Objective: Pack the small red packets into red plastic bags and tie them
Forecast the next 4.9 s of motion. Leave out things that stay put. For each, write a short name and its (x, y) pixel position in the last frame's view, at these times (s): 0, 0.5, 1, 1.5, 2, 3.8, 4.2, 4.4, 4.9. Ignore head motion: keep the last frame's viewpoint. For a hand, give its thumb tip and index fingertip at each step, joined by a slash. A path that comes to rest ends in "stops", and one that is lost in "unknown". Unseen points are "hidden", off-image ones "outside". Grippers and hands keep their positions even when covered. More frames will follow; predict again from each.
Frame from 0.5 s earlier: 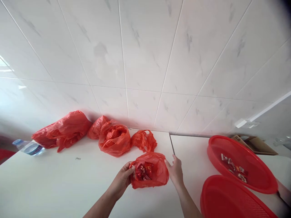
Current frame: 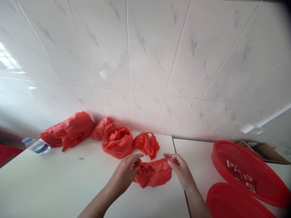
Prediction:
red plastic bag: (153, 173) (152, 198) (151, 184) (153, 184) (153, 188) (53, 162) stops
red plastic bag: (151, 146) (151, 146) (151, 146) (151, 146) (151, 146) (154, 164) (151, 184) (142, 171) (144, 177)
left hand: (137, 165)/(144, 155) (144, 180)/(150, 177) (141, 167)/(143, 174) (145, 169)/(146, 172) (147, 175)/(147, 176) (129, 172)/(128, 168) (137, 169)/(135, 164) (132, 166)/(130, 164) (137, 168)/(142, 173)
right hand: (168, 160)/(173, 164) (147, 173)/(149, 184) (154, 161)/(146, 165) (156, 165)/(150, 173) (157, 173)/(154, 171) (159, 179)/(157, 170) (169, 204)/(165, 197) (172, 195)/(170, 189) (145, 176)/(142, 178)

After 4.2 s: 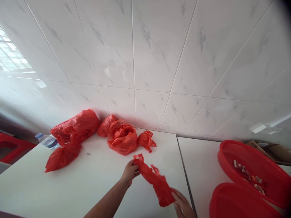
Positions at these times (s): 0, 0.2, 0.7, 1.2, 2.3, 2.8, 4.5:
red plastic bag: (156, 181) (147, 168) (149, 174) (156, 182) (150, 183) hidden (154, 190)
red plastic basket: (255, 173) (255, 173) (255, 173) (255, 173) (255, 173) (264, 174) (205, 171)
left hand: (141, 166)/(140, 161) (137, 163)/(135, 161) (142, 165)/(147, 170) (137, 179)/(133, 180) (133, 162)/(133, 166) unknown
right hand: (174, 201)/(169, 194) (177, 192)/(175, 186) (149, 172)/(147, 174) (163, 188)/(167, 186) (207, 193)/(217, 186) (222, 166)/(230, 164) unknown

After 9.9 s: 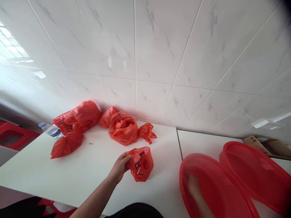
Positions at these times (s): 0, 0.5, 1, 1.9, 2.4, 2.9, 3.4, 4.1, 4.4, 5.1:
red plastic bag: (140, 163) (140, 164) (140, 164) (150, 181) (146, 185) (149, 182) (149, 180) (111, 168) (81, 150) (70, 146)
handful of small red packets: (139, 169) (139, 168) (142, 163) hidden hidden hidden hidden hidden hidden hidden
left hand: (132, 155)/(133, 154) (131, 156)/(132, 155) (129, 154)/(130, 152) (145, 165)/(152, 156) (149, 170)/(148, 174) (146, 168)/(145, 170) (135, 182)/(134, 183) (96, 154)/(97, 155) (78, 143)/(79, 140) (123, 170)/(126, 160)

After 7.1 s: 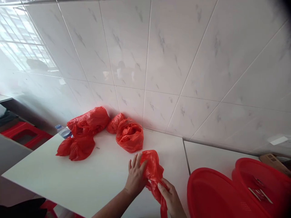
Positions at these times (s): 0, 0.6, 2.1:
red plastic bag: (154, 176) (156, 173) (152, 192)
left hand: (143, 174)/(147, 162) (138, 174)/(135, 176) (139, 178)/(135, 181)
right hand: (159, 182)/(157, 188) (174, 178)/(174, 169) (155, 203)/(151, 197)

